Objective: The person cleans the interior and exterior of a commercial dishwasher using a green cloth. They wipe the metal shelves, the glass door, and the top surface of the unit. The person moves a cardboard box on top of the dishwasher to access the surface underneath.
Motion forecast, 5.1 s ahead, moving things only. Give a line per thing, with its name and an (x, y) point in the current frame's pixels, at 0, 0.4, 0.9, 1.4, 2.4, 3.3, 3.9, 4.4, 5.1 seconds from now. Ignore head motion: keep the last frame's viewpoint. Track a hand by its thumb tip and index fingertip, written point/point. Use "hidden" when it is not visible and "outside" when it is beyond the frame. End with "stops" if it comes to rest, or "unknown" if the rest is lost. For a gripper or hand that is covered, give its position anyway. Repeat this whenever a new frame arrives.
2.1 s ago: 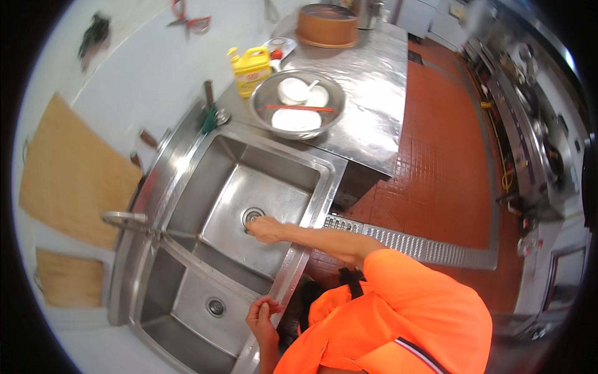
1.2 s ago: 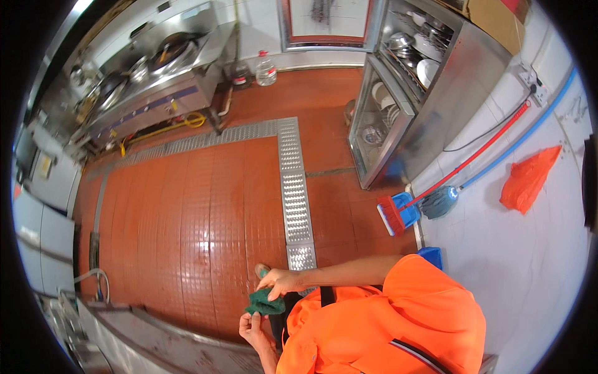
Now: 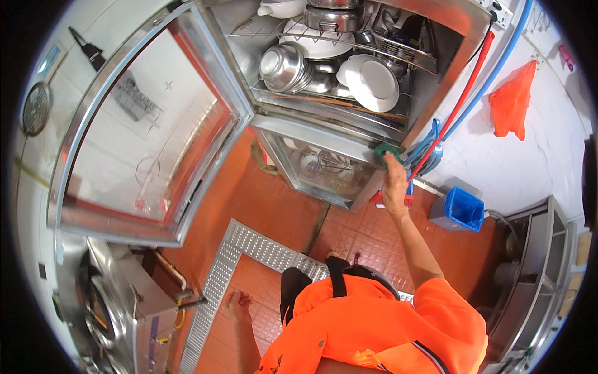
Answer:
green scouring cloth: (387, 152) (279, 131) (398, 167) (369, 138) (279, 110) (360, 131) (379, 127) (374, 125) (299, 111)
left hand: (238, 291)/(239, 293) (235, 234)/(237, 235) (247, 215)/(247, 219) (245, 212)/(247, 215) (237, 219)/(239, 222) (243, 222)/(245, 225) (247, 221)/(248, 222) (252, 218)/(253, 221) (246, 224)/(248, 227)
right hand: (389, 174)/(388, 156) (277, 148)/(276, 130) (398, 173)/(398, 164) (348, 139)/(366, 126) (271, 114)/(290, 100) (350, 134)/(373, 126) (372, 131)/(392, 125) (363, 130)/(383, 122) (285, 116)/(302, 107)

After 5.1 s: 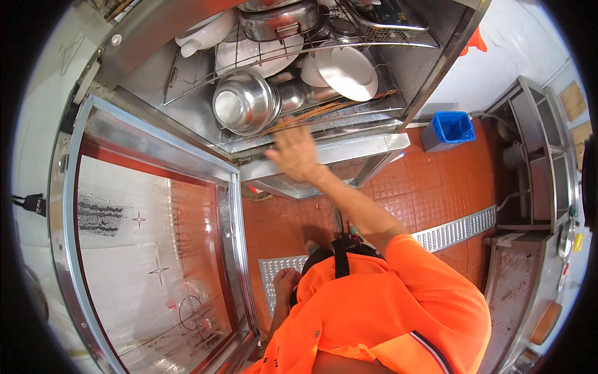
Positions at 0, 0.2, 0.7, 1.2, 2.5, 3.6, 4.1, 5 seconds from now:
green scouring cloth: (276, 136) (254, 145) (294, 134) (289, 137) (300, 138) (300, 138) (300, 138) (289, 130)
long wooden chopsticks: (322, 110) (322, 110) (322, 110) (322, 110) (299, 122) (294, 119) (298, 117) (321, 112)
left hand: (292, 269)/(295, 270) (290, 266)/(292, 268) (290, 266)/(293, 267) (278, 167)/(280, 159) (265, 134)/(270, 131) (268, 137)/(273, 132) (270, 138)/(273, 133) (277, 177)/(278, 169)
right hand: (269, 152)/(278, 131) (267, 162)/(269, 137) (304, 152)/(303, 134) (310, 144)/(302, 136) (319, 112)/(320, 111) (323, 109)/(324, 108) (320, 112)/(317, 109) (306, 163)/(296, 144)

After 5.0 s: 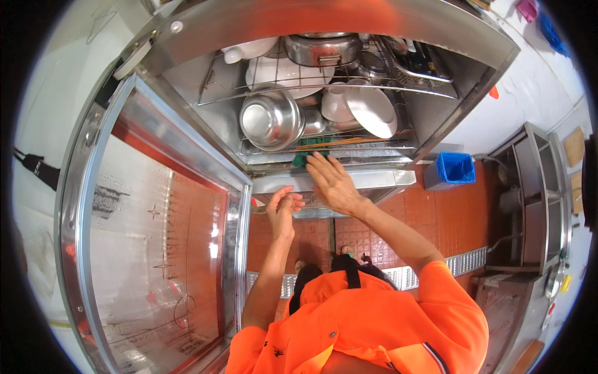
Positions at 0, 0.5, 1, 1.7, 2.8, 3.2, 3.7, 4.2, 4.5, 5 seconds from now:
green scouring cloth: (308, 152) (357, 154) (315, 155) (283, 161) (263, 173) (406, 170) (294, 176) (320, 223) (328, 224) (353, 219)
left hand: (288, 195)/(291, 187) (295, 201)/(298, 195) (303, 205)/(307, 199) (296, 224)/(300, 218) (282, 247)/(285, 241) (303, 239)/(308, 235) (293, 247)/(297, 242) (288, 221)/(301, 213) (309, 223)/(308, 218) (326, 235)/(327, 226)
right hand: (319, 186)/(313, 166) (346, 176)/(358, 150) (319, 173)/(321, 154) (292, 171)/(284, 162) (266, 201)/(257, 186) (409, 186)/(404, 172) (297, 194)/(294, 181) (342, 212)/(324, 206) (351, 216)/(342, 212) (356, 219)/(354, 212)

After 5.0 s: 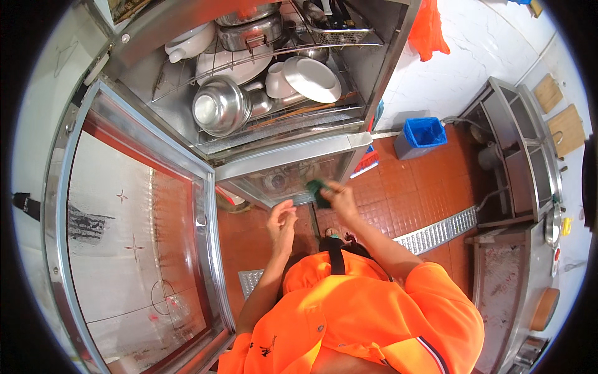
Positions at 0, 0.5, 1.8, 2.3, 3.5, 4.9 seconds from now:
green scouring cloth: (320, 193) (274, 155) (261, 139) (326, 118) (330, 113) (323, 112)
left hand: (293, 210)/(292, 201) (275, 232)/(279, 228) (276, 234)/(280, 230) (287, 230)/(290, 227) (267, 122)/(273, 121) (270, 120)/(273, 121)
right hand: (321, 191)/(319, 185) (285, 160)/(278, 152) (267, 153)/(268, 134) (327, 133)/(333, 115) (332, 137)/(337, 118) (319, 135)/(333, 112)

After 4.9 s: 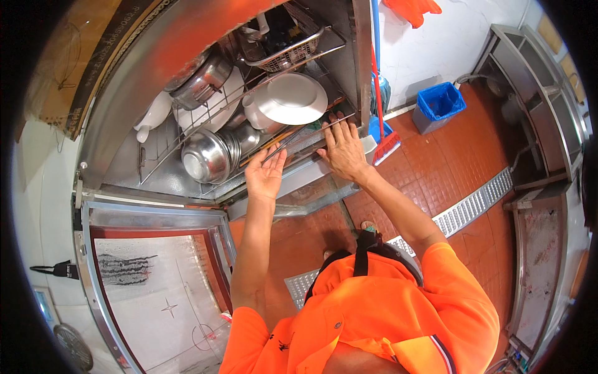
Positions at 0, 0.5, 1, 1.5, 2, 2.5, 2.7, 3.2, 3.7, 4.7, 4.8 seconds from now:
left hand: (263, 151)/(268, 148) (256, 145)/(266, 150) (258, 149)/(268, 155) (246, 159)/(252, 169) (239, 166)/(239, 178) (236, 167)/(237, 180) (241, 159)/(244, 171) (240, 169)/(256, 183) (254, 157)/(267, 158) (248, 160)/(259, 158) (247, 160)/(259, 158)
right hand: (319, 151)/(327, 122) (324, 153)/(327, 125) (326, 160)/(321, 137) (328, 161)/(321, 137) (329, 161)/(321, 138) (328, 161)/(320, 137) (328, 161)/(321, 138) (328, 163)/(320, 138) (327, 161)/(321, 138) (259, 186)/(258, 168) (261, 179)/(264, 165)

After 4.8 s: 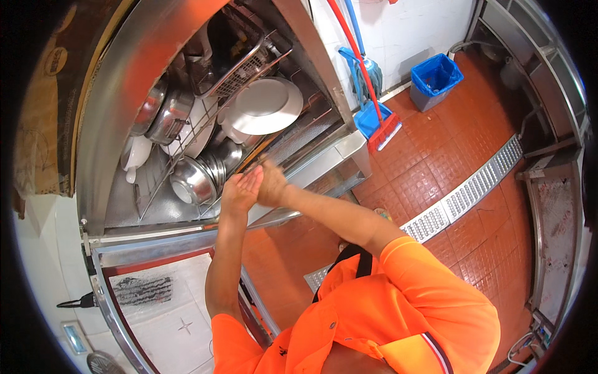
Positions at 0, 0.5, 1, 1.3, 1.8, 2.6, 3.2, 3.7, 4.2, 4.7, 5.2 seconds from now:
green scouring cloth: hidden hidden hidden hidden hidden (268, 167) (292, 158) (264, 184) (234, 205) (289, 163) (290, 163)
left hand: (238, 174)/(250, 170) (240, 171)/(251, 168) (241, 176)/(252, 172) (238, 173)/(251, 170) (244, 168)/(256, 167) (244, 172)/(255, 169) (250, 170)/(259, 168) (237, 204)/(255, 202) (230, 220)/(215, 215) (222, 184)/(190, 176) (220, 193)/(184, 186)
right hand: (255, 191)/(257, 176) (289, 127)/(298, 130) (272, 151)/(273, 138) (241, 193)/(241, 181) (264, 176)/(259, 166) (283, 168)/(279, 163) (304, 157)/(301, 152) (278, 188)/(273, 186) (244, 203)/(237, 201) (304, 162)/(299, 159) (305, 162)/(298, 159)

